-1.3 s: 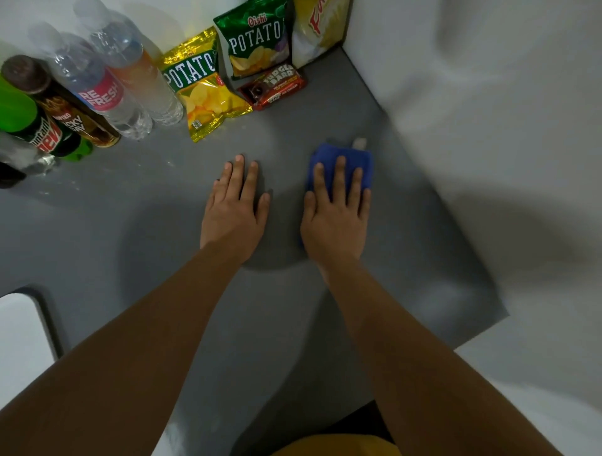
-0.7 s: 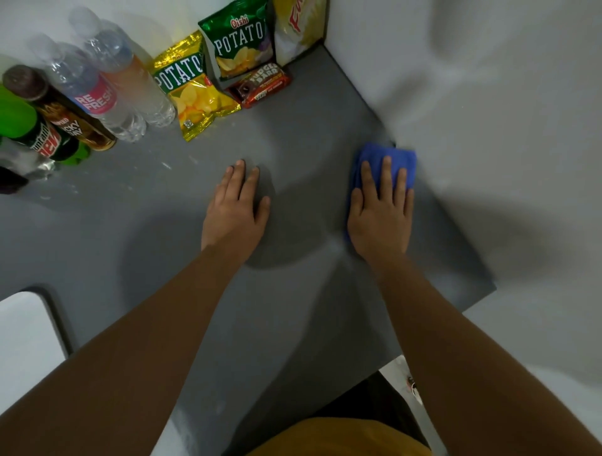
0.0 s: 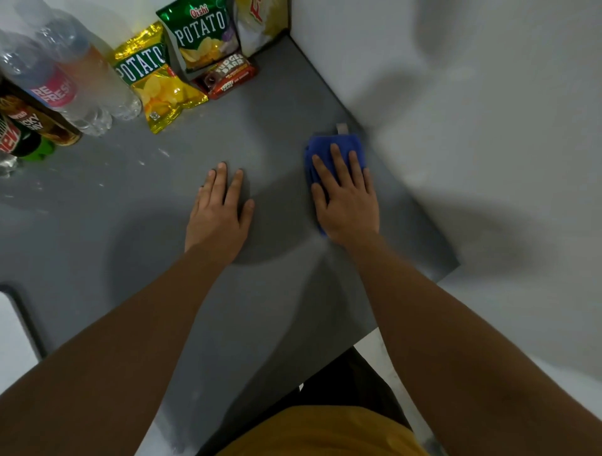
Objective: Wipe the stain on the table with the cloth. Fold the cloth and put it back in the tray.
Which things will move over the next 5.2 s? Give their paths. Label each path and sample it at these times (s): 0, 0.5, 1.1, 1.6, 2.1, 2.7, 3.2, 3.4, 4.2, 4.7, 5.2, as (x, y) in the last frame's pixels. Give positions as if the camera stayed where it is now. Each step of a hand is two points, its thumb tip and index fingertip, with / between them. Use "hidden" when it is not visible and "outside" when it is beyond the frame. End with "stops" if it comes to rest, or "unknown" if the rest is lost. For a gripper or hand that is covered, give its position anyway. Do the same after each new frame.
blue folded cloth: (340, 182) (352, 233) (378, 205) (356, 234) (400, 228) (368, 265) (352, 256) (352, 255) (357, 262) (325, 267) (236, 294)
left hand: (248, 200)/(234, 170) (247, 200)/(234, 171) (247, 199)/(234, 170) (272, 204)/(259, 173) (278, 211)/(262, 178) (279, 209)/(262, 176) (282, 208)/(268, 186) (316, 209)/(311, 188) (353, 226)/(335, 231) (314, 265)/(307, 251) (229, 287)/(231, 273)
right hand: (318, 185)/(322, 156) (328, 235)/(340, 204) (357, 207)/(361, 179) (328, 237)/(337, 205) (374, 232)/(383, 200) (340, 267)/(357, 233) (346, 256)/(351, 224) (357, 263)/(370, 235) (356, 263)/(381, 245) (332, 262)/(358, 256) (295, 262)/(303, 266)

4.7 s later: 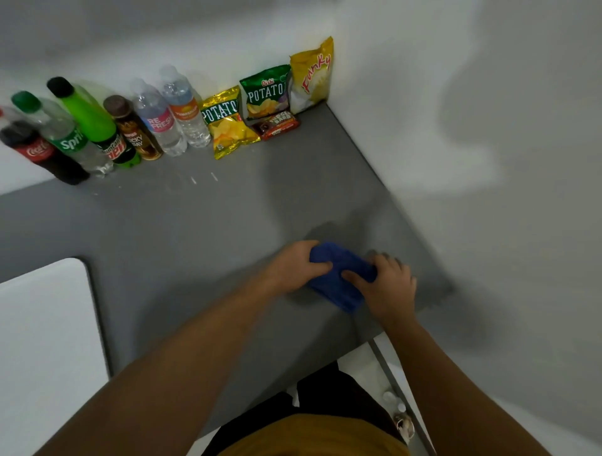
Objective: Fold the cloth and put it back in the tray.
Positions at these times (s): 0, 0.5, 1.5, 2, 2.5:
blue folded cloth: (339, 274) (268, 281) (123, 399) outside outside
left hand: (332, 266)/(325, 259) (264, 273)/(266, 264) (70, 401)/(84, 386) outside outside
right hand: (345, 271)/(367, 271) (316, 264)/(321, 270) (177, 355)/(186, 344) (113, 418)/(123, 409) (98, 425)/(110, 422)

